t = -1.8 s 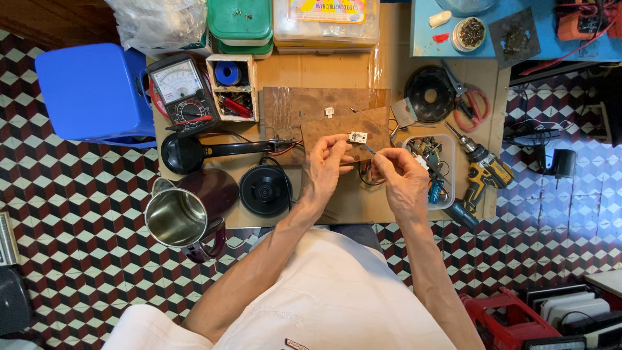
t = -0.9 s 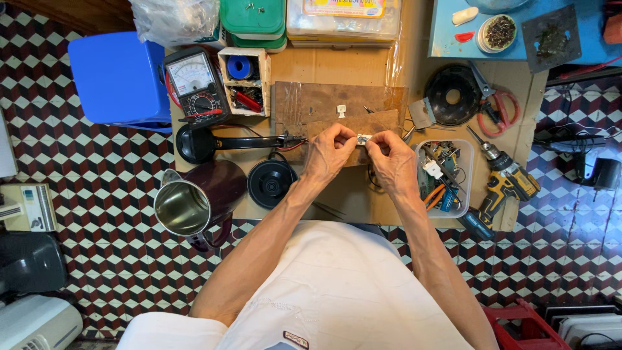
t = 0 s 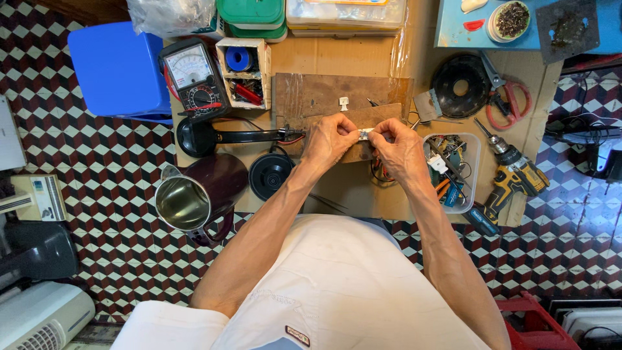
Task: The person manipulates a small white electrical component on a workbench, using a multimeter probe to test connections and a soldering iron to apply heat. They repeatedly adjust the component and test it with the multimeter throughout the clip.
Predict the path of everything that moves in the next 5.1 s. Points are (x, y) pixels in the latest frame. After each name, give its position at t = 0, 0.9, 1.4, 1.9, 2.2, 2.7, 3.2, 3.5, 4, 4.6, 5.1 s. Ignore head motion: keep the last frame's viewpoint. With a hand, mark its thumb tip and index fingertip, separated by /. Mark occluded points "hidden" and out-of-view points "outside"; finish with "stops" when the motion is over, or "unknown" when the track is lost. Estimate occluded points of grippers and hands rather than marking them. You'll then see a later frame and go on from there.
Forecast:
left hand: (359, 134)/(352, 132) (358, 140)/(350, 140) (358, 139)/(352, 138) (359, 141)/(350, 138) (359, 144)/(351, 140) (356, 144)/(351, 139) (353, 146)/(350, 141) (357, 153)/(351, 142) (356, 141)/(357, 134) stops

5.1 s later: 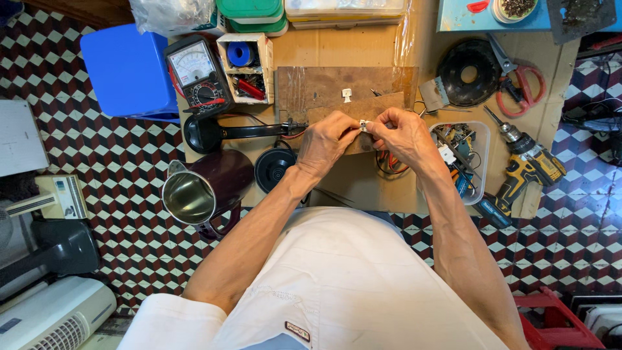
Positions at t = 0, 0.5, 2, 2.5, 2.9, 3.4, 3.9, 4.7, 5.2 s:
left hand: (356, 133)/(354, 127) (358, 127)/(351, 127) (358, 121)/(353, 119) (359, 118)/(353, 118) (364, 124)/(353, 120) (366, 125)/(354, 121) (362, 121)/(354, 117) (369, 130)/(352, 121) (368, 128)/(356, 123)

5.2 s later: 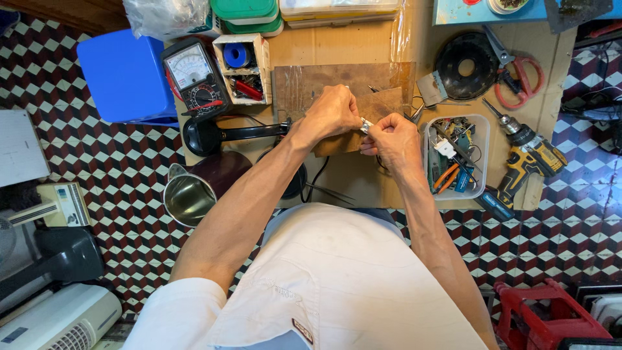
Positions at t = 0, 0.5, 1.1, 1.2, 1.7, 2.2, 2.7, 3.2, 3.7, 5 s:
small white switch component with metal contacts: (365, 125) (365, 124) (363, 124) (363, 123) (361, 122) (362, 112) (361, 113) (363, 112) (362, 115) (363, 119)
left hand: (362, 125)/(351, 121) (359, 122)/(348, 121) (354, 121)/(350, 118) (356, 122)/(351, 117) (354, 124)/(348, 121) (353, 107)/(349, 105) (353, 106)/(351, 103) (357, 111)/(353, 108) (355, 110)/(353, 106) (357, 115)/(354, 111)
right hand: (371, 127)/(374, 130) (371, 124)/(373, 128) (370, 124)/(372, 128) (371, 123)/(372, 128) (369, 124)/(370, 129) (365, 116)/(365, 124) (364, 116)/(364, 124) (364, 117)/(364, 125) (364, 118)/(364, 127) (365, 122)/(366, 129)

